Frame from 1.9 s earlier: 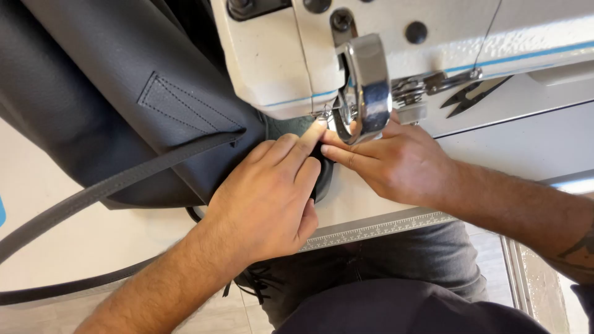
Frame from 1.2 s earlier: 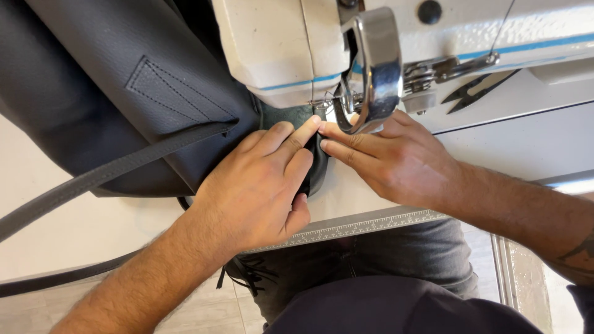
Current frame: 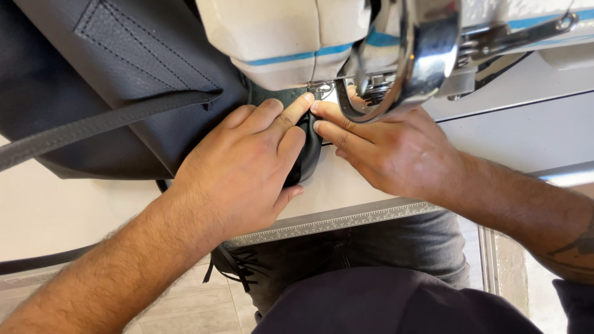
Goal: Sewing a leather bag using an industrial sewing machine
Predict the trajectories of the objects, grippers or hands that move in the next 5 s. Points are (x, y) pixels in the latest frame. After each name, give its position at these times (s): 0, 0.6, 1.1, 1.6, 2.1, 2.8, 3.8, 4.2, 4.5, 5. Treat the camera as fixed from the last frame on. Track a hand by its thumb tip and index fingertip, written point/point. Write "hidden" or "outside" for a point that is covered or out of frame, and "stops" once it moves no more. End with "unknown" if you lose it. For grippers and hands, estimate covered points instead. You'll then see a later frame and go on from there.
black leather bag: (121, 83) (121, 83) (119, 80) (113, 76) (124, 73) (60, 170) (85, 202) (141, 224) (140, 229) (157, 211)
left hand: (301, 192)/(292, 135) (297, 190)/(291, 127) (288, 181)/(286, 136) (286, 172)/(281, 135) (277, 143)/(279, 111) (335, 248)/(316, 213) (287, 223)/(294, 157) (299, 215)/(293, 155) (324, 216)/(313, 159) (312, 217)/(303, 159)
right hand: (338, 141)/(321, 121) (338, 142)/(320, 116) (330, 141)/(313, 110) (334, 138)/(314, 109) (327, 147)/(322, 111) (326, 179)/(321, 169) (324, 180)/(327, 172) (314, 163)/(323, 169) (317, 113)/(305, 133) (314, 122)/(314, 134)

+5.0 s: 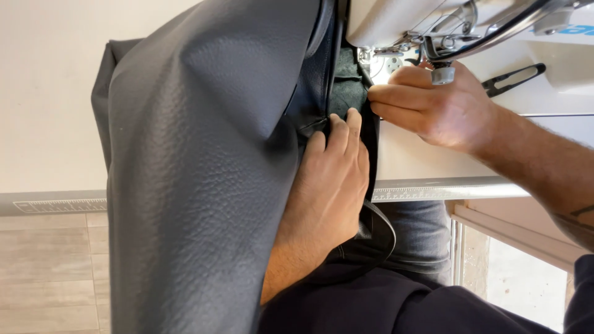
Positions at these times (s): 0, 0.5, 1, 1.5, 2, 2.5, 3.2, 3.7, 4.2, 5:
black leather bag: (218, 153) (213, 150) (212, 145) (206, 136) (199, 116) (184, 105) (198, 96) (205, 108) (204, 113) (205, 105)
left hand: (358, 182)/(359, 129) (373, 185)/(365, 129) (369, 191)/(365, 144) (369, 183)/(366, 142) (372, 195)/(366, 142) (370, 186)/(359, 115) (365, 180)/(357, 111) (365, 175)/(358, 109) (365, 173)/(358, 106) (363, 172)/(361, 104)
right hand: (383, 93)/(377, 106) (376, 92)/(374, 95) (381, 76)/(371, 89) (396, 94)/(380, 91) (396, 98)/(372, 90) (397, 104)/(372, 88) (394, 98)/(372, 86) (389, 94)/(369, 82) (387, 98)/(368, 81) (390, 95)/(374, 86)

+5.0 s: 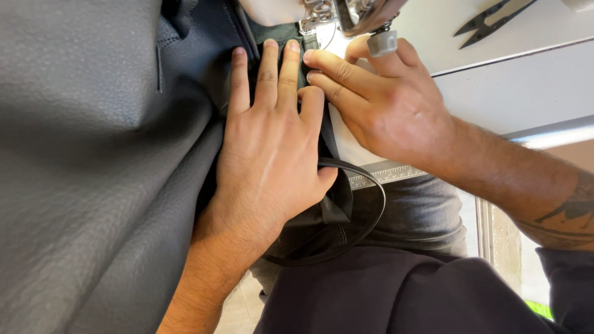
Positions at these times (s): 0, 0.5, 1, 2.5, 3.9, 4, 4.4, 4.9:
black leather bag: (111, 148) (110, 147) (110, 154) (106, 163) (133, 155) (121, 171) (65, 154) (62, 168)
left hand: (329, 171)/(308, 95) (331, 168)/(306, 97) (336, 166)/(308, 94) (351, 193)/(305, 120) (371, 208)/(320, 141) (362, 207)/(324, 130) (366, 203)/(319, 127) (423, 305)/(369, 313)
right hand: (335, 82)/(317, 72) (337, 78)/(312, 70) (338, 75)/(313, 68) (349, 75)/(317, 89) (332, 109)/(316, 94) (330, 113)/(304, 100) (341, 97)/(315, 88) (348, 95)/(318, 84)

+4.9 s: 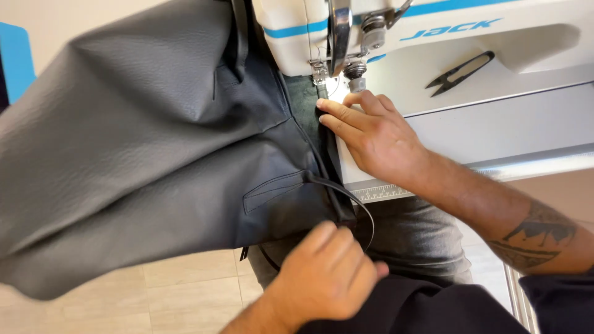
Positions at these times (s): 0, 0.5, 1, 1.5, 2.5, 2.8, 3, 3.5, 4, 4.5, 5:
black leather bag: (167, 148) (202, 132) (202, 132) (171, 149) (159, 137) (157, 134) (158, 132) (168, 139) (172, 138) (174, 140) (178, 136)
left hand: (392, 263)/(354, 275) outside (365, 235)/(358, 221) (318, 153)/(319, 131) (318, 142)/(318, 138) (318, 137)/(317, 134) (317, 137)/(317, 133) (316, 138)/(313, 131) (313, 137)/(312, 130) (314, 136)/(312, 131) (317, 165)/(314, 153)
right hand: (345, 123)/(324, 116) (365, 184)/(360, 177) (364, 178)/(362, 172) (339, 138)/(330, 120) (332, 121)/(316, 111) (335, 115)/(314, 108) (336, 114)/(312, 107) (330, 118)/(315, 108) (333, 117)/(315, 105) (332, 118)/(314, 103) (331, 124)/(318, 124)

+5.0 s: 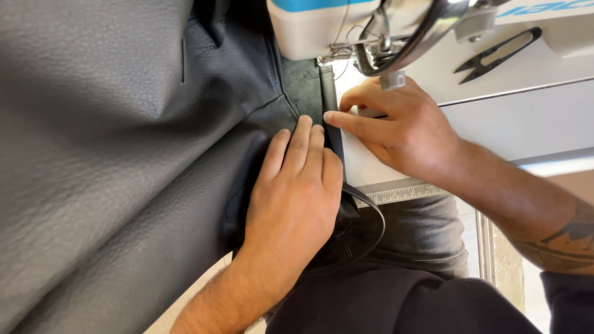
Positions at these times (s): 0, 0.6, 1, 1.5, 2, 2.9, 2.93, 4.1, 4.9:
black leather bag: (139, 144) (122, 172) (92, 201) (136, 198) (103, 182) (129, 142) (129, 143) (161, 135) (119, 148)
left hand: (330, 172)/(325, 153) (324, 172)/(319, 157) (323, 177)/(317, 161) (320, 148)/(328, 142) (309, 151)/(316, 144) (314, 149)/(316, 148) (314, 149)/(316, 148) (308, 137)/(310, 137) (309, 148)/(296, 107)
right hand: (346, 116)/(330, 116) (353, 105)/(321, 115) (350, 102)/(337, 117) (349, 90)/(346, 120) (325, 107)/(349, 130) (347, 118)/(333, 93) (348, 117)/(333, 93) (357, 97)/(332, 83) (333, 155)/(332, 157)

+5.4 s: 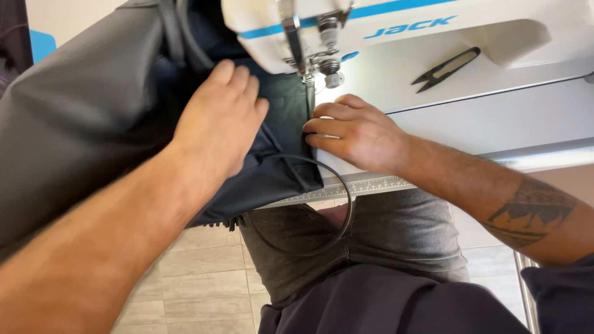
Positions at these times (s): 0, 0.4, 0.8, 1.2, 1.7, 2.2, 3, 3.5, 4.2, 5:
black leather bag: (144, 121) (171, 83) (168, 121) (188, 96) (161, 110) (169, 109) (173, 114) (170, 116) (171, 118) (176, 112)
left hand: (241, 142)/(253, 109) (200, 150)/(196, 148) (205, 100)/(162, 74) (241, 189)/(205, 159) (287, 187)/(276, 198) (286, 177)/(282, 175) (293, 169)/(304, 138) (291, 168)/(300, 145) (297, 161)/(298, 132) (291, 185)/(295, 135)
right hand: (315, 137)/(310, 139) (319, 131)/(314, 135) (308, 138)/(309, 134) (311, 132)/(311, 132) (307, 126)/(313, 127) (299, 109)/(303, 114) (304, 122)/(303, 126) (296, 134)/(299, 134) (287, 129)/(303, 135) (317, 112)/(312, 109)

